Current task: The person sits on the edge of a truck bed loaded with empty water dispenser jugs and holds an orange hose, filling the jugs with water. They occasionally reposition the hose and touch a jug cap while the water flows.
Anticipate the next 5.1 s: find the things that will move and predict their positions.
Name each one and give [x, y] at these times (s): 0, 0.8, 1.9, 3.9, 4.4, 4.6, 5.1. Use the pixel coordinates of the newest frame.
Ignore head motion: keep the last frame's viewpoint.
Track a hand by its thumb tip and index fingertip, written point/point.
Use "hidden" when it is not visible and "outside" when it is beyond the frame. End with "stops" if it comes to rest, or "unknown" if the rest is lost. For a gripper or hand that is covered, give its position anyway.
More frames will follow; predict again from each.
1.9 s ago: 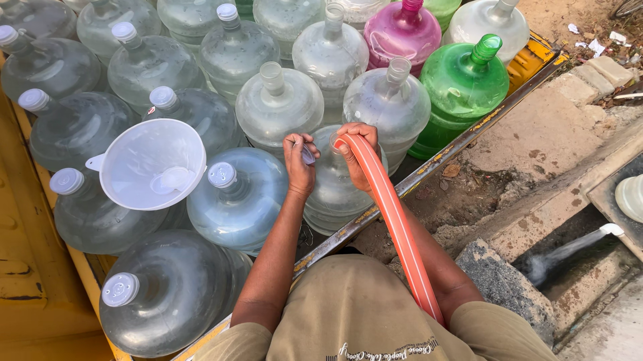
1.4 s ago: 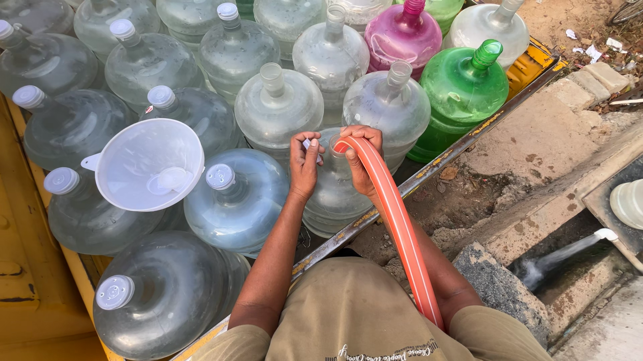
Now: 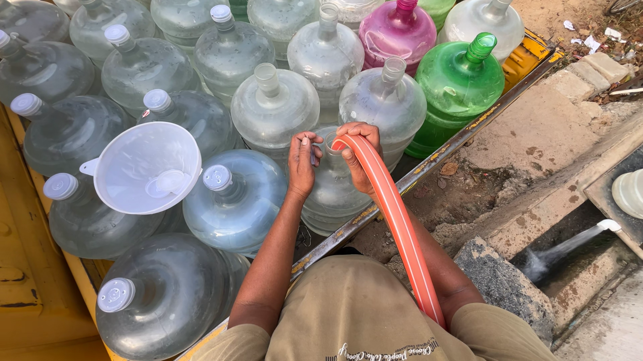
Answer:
orange hose with white stripes: [396, 214] [396, 214] [391, 215] [394, 219] [398, 220] [400, 216] [421, 198]
white jug cap: [311, 150] [312, 152] hidden hidden hidden hidden [224, 165]
right hand: [345, 153]/[352, 133] [345, 153]/[352, 133] [341, 154]/[346, 134] [333, 154]/[339, 137] [337, 154]/[341, 137] [340, 154]/[343, 135] [354, 143]/[354, 126]

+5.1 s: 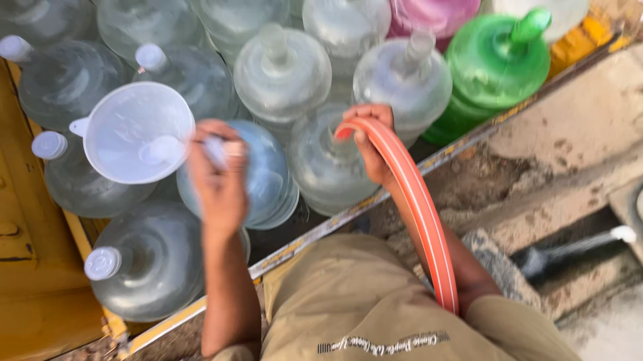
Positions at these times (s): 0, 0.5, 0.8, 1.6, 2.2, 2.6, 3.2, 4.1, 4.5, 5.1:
orange hose with white stripes: [419, 201] [438, 179] [448, 169] [455, 125] [379, 60] [371, 86] [368, 96] [362, 79] [367, 91] [365, 98]
white jug cap: [214, 152] [286, 136] [303, 139] [318, 127] hidden hidden [362, 112] stops
left hand: [231, 141]/[214, 129] [292, 130]/[293, 124] [311, 131]/[307, 128] [326, 127]/[316, 121] [374, 119]/[362, 110] [373, 129]/[367, 120] [307, 23]/[297, 10] [307, 17]/[300, 8] [309, 23]/[302, 23] [310, 25]/[303, 25]
right hand: [357, 135]/[360, 114] [368, 125]/[366, 108] [373, 121]/[368, 106] [385, 95]/[369, 89] outside [280, 17]/[286, 18] [282, 14]/[292, 12] [279, 3]/[291, 10] [282, 10]/[294, 16] [284, 17]/[295, 21]

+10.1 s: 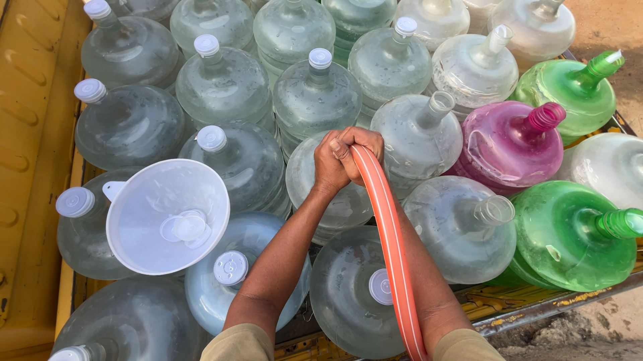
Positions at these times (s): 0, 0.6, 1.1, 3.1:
orange hose with white stripes: [392, 241] [384, 250] [379, 264] [323, 309]
left hand: [357, 146]/[350, 140] [354, 149]/[349, 141] [355, 152]/[346, 148] [351, 153]/[347, 155]
right hand: [331, 143]/[341, 150] [328, 148]/[342, 152] [322, 156]/[338, 158] [271, 357]/[305, 328]

